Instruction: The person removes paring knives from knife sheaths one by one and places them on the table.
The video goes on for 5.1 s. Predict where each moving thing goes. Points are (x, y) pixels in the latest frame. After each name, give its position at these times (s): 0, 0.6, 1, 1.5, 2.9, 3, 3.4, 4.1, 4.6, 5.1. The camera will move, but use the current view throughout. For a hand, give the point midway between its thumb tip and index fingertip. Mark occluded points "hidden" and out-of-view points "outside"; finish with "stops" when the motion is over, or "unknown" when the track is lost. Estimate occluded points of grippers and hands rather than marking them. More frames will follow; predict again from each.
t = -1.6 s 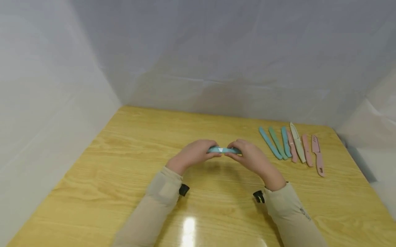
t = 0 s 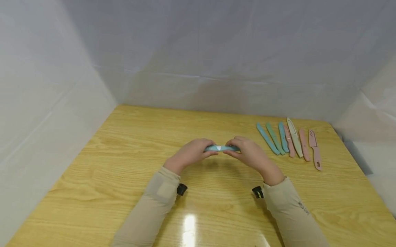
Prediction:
small blue paring knife with white blade: (224, 148) (224, 148) (224, 148) (225, 148) (229, 146) (229, 146) (229, 146) stops
right hand: (219, 150) (219, 150) (220, 150) (221, 150) (225, 148) (225, 149) (225, 149) (226, 148) stops

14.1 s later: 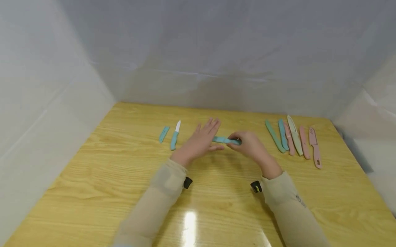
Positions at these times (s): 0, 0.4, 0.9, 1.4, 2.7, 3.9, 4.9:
longer blue knife sheath: (217, 139) (221, 145) (221, 146) (220, 147) stops
left hand: (216, 133) (222, 141) (221, 148) (221, 148) (217, 151) stops

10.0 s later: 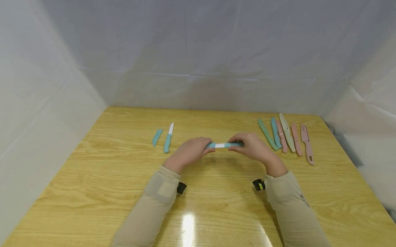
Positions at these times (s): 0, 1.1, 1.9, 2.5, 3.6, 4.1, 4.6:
longer blue paring knife with white blade: (226, 145) (227, 145) (228, 145) (229, 144) (231, 143) (232, 144) (237, 139)
longer blue knife sheath: (209, 145) (209, 145) (209, 145) (209, 145) (208, 145) (208, 144) (202, 139)
left hand: (208, 149) (207, 149) (207, 149) (207, 149) (207, 148) (206, 148) (200, 144)
right hand: (222, 146) (223, 146) (224, 146) (225, 146) (227, 145) (227, 145) (232, 139)

